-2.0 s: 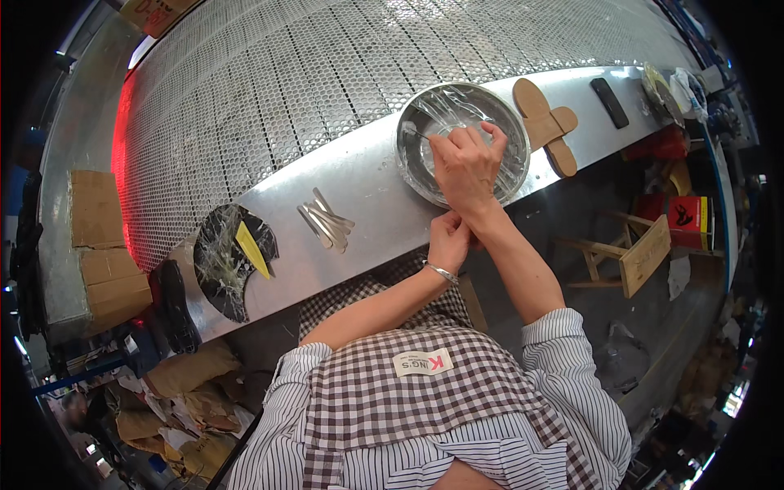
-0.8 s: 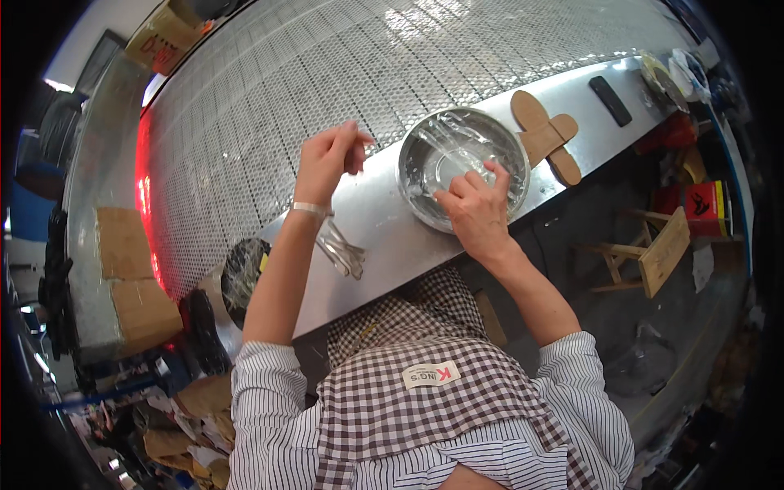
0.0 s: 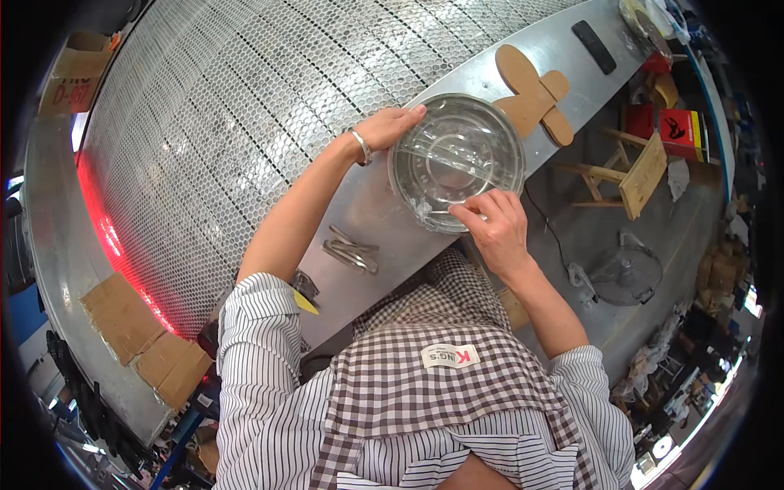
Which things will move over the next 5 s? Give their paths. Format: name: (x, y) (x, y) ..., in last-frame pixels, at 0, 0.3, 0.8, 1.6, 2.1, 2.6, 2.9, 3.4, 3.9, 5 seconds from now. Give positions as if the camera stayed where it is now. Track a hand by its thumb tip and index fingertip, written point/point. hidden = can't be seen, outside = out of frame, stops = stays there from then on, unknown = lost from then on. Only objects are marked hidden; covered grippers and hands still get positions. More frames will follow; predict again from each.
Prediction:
steel bowl with clear tape across it: (457, 162) (447, 169) (352, 246) (322, 417) (347, 462) (365, 480) (373, 478) (379, 486) (393, 483) (410, 424)
thin flat metal scraper strip: (441, 213) (447, 228) (412, 297) (319, 430) (314, 479) (331, 483) (342, 480) (353, 478) (366, 483) (324, 489)
left hand: (427, 109)/(420, 134) (397, 128)/(399, 150) (304, 288)/(319, 263) (357, 437)/(345, 431) (382, 477)/(374, 468) outside/(399, 483) (403, 486)/(404, 480) (405, 487)/(407, 483) (414, 483)/(418, 477) (431, 421)/(433, 415)
right hand: (472, 216)/(461, 209) (475, 235)/(467, 227) (435, 290)/(415, 289) (309, 428)/(308, 425) (305, 477)/(303, 478) (321, 482)/(319, 481) (333, 480)/(331, 477) (344, 479)/(343, 477) (355, 486)/(356, 482) (321, 489)/(324, 488)

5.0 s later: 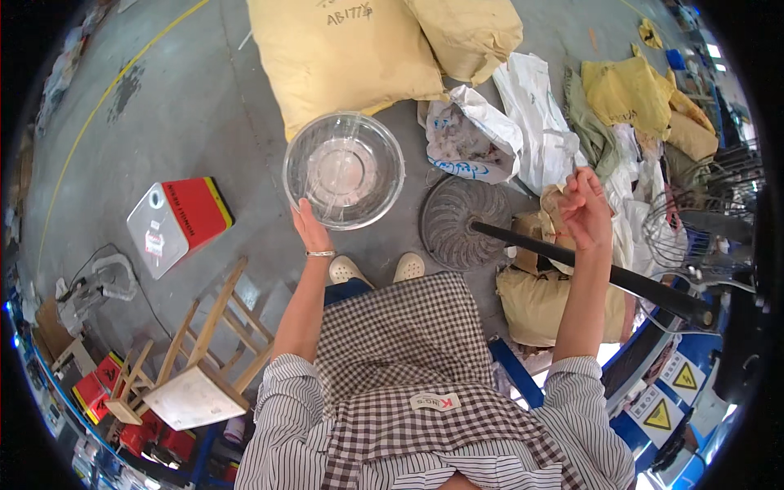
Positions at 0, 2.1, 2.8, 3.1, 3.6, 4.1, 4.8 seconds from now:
steel bowl with clear tape across it: (343, 170) (368, 173) (360, 169) (376, 170) stops
thin flat metal scraper strip: (575, 168) (472, 167) (469, 170) (473, 175) (468, 174) (464, 171) (461, 177)
left hand: (302, 201)/(300, 189) (342, 176)/(338, 169) (336, 166)/(335, 167) (431, 182)/(435, 186) (449, 170)/(451, 171) (445, 164)/(449, 167) (462, 170)/(463, 174)
right hand: (581, 177)/(574, 170) (477, 173)/(479, 172) (473, 180)/(474, 178) (475, 182)/(477, 181) (474, 179)/(475, 178) (466, 175)/(465, 174) (462, 181)/(462, 181)

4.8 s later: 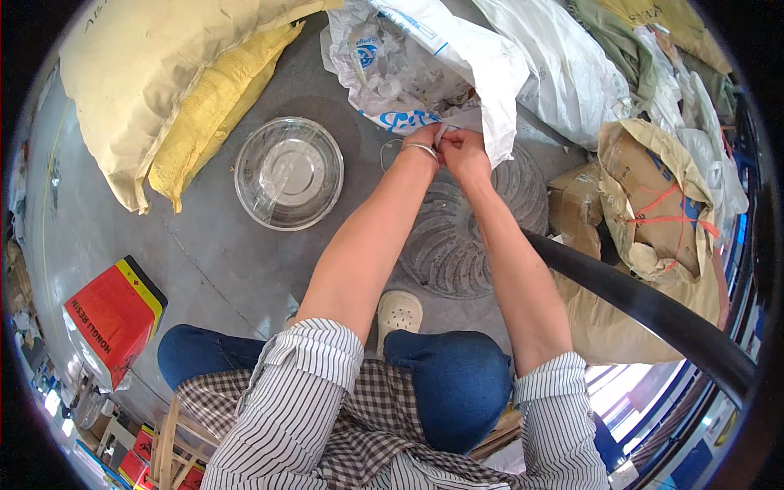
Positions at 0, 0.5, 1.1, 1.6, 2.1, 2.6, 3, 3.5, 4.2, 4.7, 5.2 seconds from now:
thin flat metal scraper strip: (440, 135) (441, 143) (340, 165) (332, 145) (335, 164) (334, 193) (328, 206) (317, 218) (304, 222) stops
left hand: (441, 120)/(444, 127) (421, 128)/(433, 134) (249, 231)/(255, 229) (269, 213)/(280, 209) stops
right hand: (444, 141)/(443, 140) (452, 166)/(451, 161) (358, 165)/(359, 159) (344, 146)/(348, 144) (354, 169)/(353, 167) (346, 191)/(346, 189) (337, 207)/(337, 206) (324, 218)/(327, 216) (311, 224)/(315, 221) stops

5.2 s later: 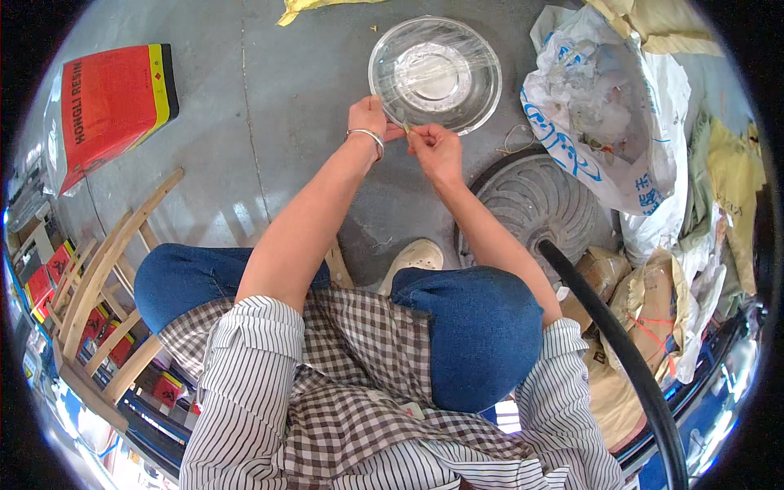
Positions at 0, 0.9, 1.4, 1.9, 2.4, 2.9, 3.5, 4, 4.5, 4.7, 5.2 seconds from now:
thin flat metal scraper strip: (408, 131) (421, 138) (587, 149) (592, 161) (585, 160) (580, 167) (485, 137) (496, 87) (491, 105) (493, 102) (480, 115)
left hand: (377, 96)/(387, 100) (378, 95)/(386, 101) (466, 114)/(472, 131) (537, 139)/(541, 137) (563, 149)/(568, 155) (554, 131)/(553, 137) (402, 151)/(408, 153) (351, 83)/(357, 84) (360, 88)/(368, 91) (361, 87)/(368, 88) (367, 88)/(365, 91)
right hand: (410, 133)/(410, 136) (431, 142)/(425, 138) (587, 159)/(585, 156) (590, 158)/(590, 159) (586, 164)/(585, 165) (589, 178)/(589, 180) (502, 152)/(504, 149) (508, 91)/(509, 91) (511, 119)/(511, 118) (510, 114)/(512, 113) (495, 124)/(495, 122)

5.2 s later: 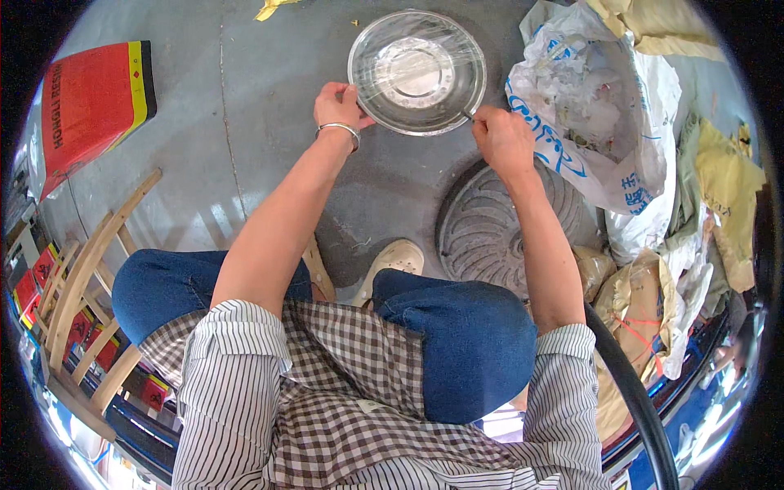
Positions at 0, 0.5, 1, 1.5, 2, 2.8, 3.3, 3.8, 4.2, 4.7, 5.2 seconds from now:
thin flat metal scraper strip: (468, 115) (449, 134) (468, 128) (446, 140) (465, 123) (466, 134) (458, 135) (441, 137) (470, 127) (417, 141) (476, 110)
right hand: (482, 124)/(483, 123) (465, 139)/(463, 136) (484, 142)/(483, 138) (463, 154)/(462, 151) (483, 131)/(483, 128) (478, 148)/(476, 144) (468, 147)/(466, 145) (453, 150)/(452, 149) (481, 146)/(481, 142) (431, 159)/(430, 153) (491, 120)/(493, 116)

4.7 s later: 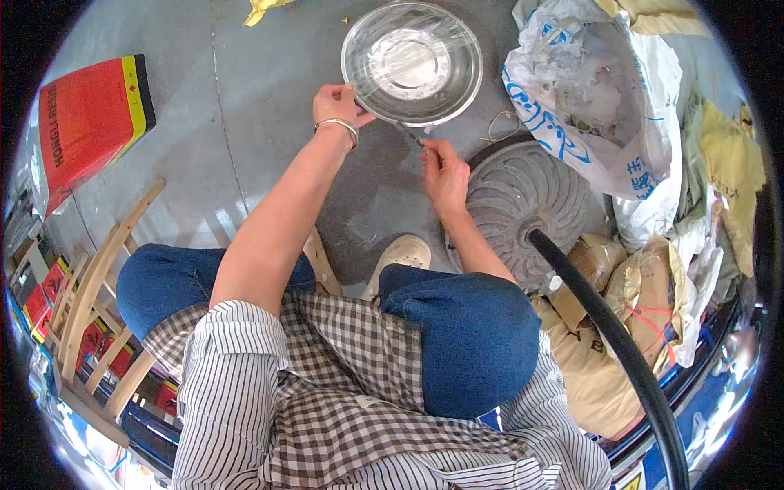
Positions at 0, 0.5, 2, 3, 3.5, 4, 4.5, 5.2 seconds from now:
thin flat metal scraper strip: (413, 136) (473, 100) (429, 139) (439, 121) (439, 133) (426, 129) (456, 114) (487, 129)
right hand: (429, 154)/(427, 148) (489, 109)/(490, 105) (450, 141)/(446, 138) (460, 138)/(456, 133) (460, 152)/(456, 147) (452, 137)/(447, 133) (474, 135)/(471, 130) (497, 140)/(502, 141)

